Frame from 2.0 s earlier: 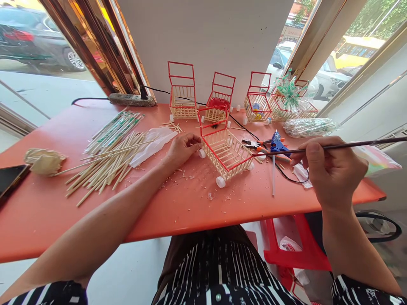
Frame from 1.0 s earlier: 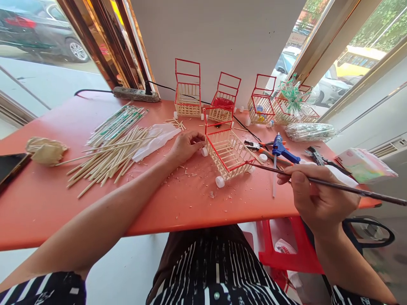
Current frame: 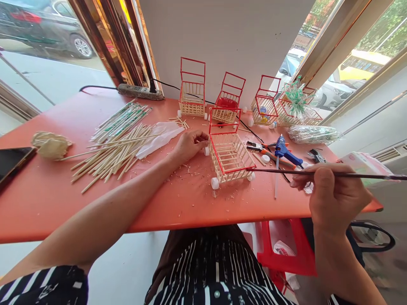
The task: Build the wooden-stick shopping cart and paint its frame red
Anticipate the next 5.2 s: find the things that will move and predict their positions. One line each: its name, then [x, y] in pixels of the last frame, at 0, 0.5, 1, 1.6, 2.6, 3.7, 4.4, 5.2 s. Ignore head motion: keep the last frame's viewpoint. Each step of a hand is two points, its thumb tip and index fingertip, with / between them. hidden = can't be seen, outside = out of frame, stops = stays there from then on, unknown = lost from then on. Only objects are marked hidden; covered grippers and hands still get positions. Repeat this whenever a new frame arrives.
long dark paintbrush: [331, 174] [359, 165] [389, 156] [270, 89] [257, 89] [297, 118] [284, 121] [291, 125]
left hand: [209, 143]/[208, 142] [209, 143]/[207, 142] [197, 138]/[201, 134] [197, 142]/[204, 140] [197, 143]/[205, 141] [200, 144]/[206, 142] [202, 146]/[208, 142] [204, 147]/[208, 143]

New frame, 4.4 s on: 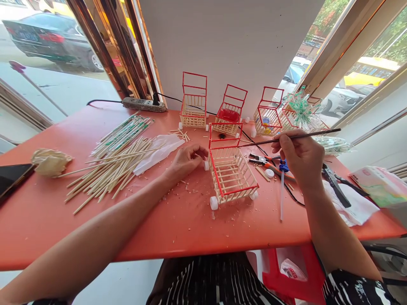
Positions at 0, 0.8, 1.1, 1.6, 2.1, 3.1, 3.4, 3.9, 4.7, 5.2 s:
long dark paintbrush: [289, 138] [297, 144] [289, 149] [310, 155] [310, 150] [336, 150] [312, 148] [318, 148] [313, 146] [317, 146]
left hand: [201, 160]/[207, 157] [203, 161]/[208, 157] [205, 161]/[208, 157] [209, 159]/[209, 157] stops
right hand: [280, 135]/[276, 140] [286, 141]/[279, 146] [278, 148]/[271, 151] [291, 152]/[282, 157] [296, 147]/[287, 153] [318, 148]/[311, 157] [303, 142]/[298, 152] [310, 140]/[304, 153] stops

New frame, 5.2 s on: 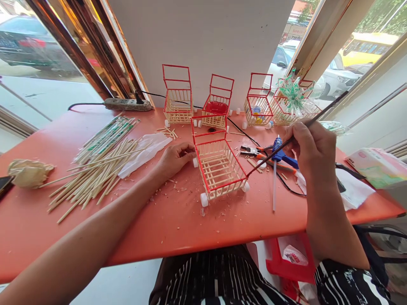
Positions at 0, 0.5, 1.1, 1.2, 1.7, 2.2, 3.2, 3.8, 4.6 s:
long dark paintbrush: [303, 130] [303, 130] [292, 133] [294, 130] [287, 131] [274, 134] [272, 135] [274, 133] [298, 133]
right hand: [293, 121]/[289, 138] [294, 121]/[289, 138] [291, 121]/[284, 138] [292, 120]/[284, 137] [285, 123]/[277, 135] [271, 128]/[263, 135] [267, 132]/[259, 135] [270, 127]/[263, 134] [294, 120]/[285, 138]

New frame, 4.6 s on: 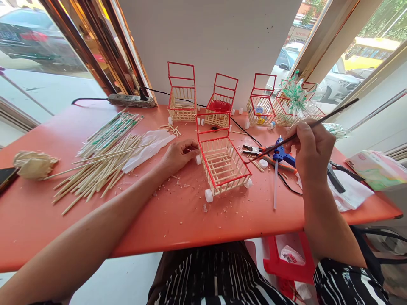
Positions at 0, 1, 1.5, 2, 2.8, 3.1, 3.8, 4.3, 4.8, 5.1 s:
long dark paintbrush: [301, 132] [297, 135] [289, 130] [277, 132] [290, 130] [297, 130] [315, 131] [284, 136] [287, 135] [289, 134]
right hand: [298, 120]/[289, 138] [300, 120]/[291, 138] [288, 120]/[279, 133] [274, 126]/[265, 134] [288, 122]/[277, 134] [296, 120]/[284, 135] [319, 119]/[314, 129] [290, 119]/[282, 135] [293, 117]/[286, 136] [296, 116]/[286, 134]

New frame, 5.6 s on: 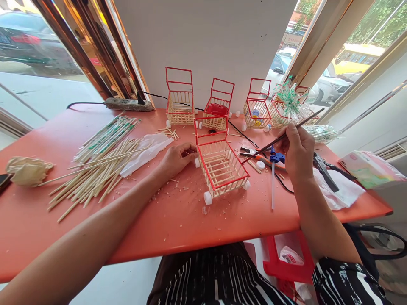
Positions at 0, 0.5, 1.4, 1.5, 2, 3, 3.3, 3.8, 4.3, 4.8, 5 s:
long dark paintbrush: [282, 136] [283, 134] [307, 128] [313, 127] [290, 130] [271, 134] [272, 134] [269, 135] [276, 134] [294, 134] [301, 134]
right hand: [290, 119]/[283, 138] [289, 119]/[280, 137] [316, 116]/[300, 129] [325, 116]/[306, 127] [299, 118]/[281, 132] [270, 128]/[261, 134] [270, 128]/[261, 135] [268, 129]/[260, 136] [278, 125]/[267, 136] [289, 125]/[273, 138] [293, 127]/[276, 141]

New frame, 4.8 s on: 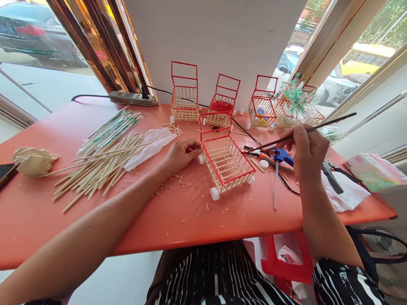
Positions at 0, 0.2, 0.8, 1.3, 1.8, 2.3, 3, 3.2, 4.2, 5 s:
long dark paintbrush: [302, 133] [310, 133] [314, 153] [324, 146] [320, 142] [313, 135] [318, 131] [309, 127] [311, 133] [286, 134]
left hand: [204, 150]/[201, 152] [204, 150]/[201, 151] [204, 150]/[201, 151] [204, 150]/[201, 151] [204, 150]/[201, 151] [203, 150]/[200, 152] [203, 150]/[201, 151] [203, 150]/[201, 150] [164, 121]/[164, 119] [188, 138]/[191, 137]
right hand: [297, 123]/[280, 136] [302, 126]/[283, 139] [293, 145]/[274, 154] [302, 140]/[280, 148] [305, 136]/[286, 150] [307, 127]/[288, 141] [329, 118]/[306, 131] [325, 115]/[303, 126] [331, 113]/[312, 130] [290, 120]/[283, 136]

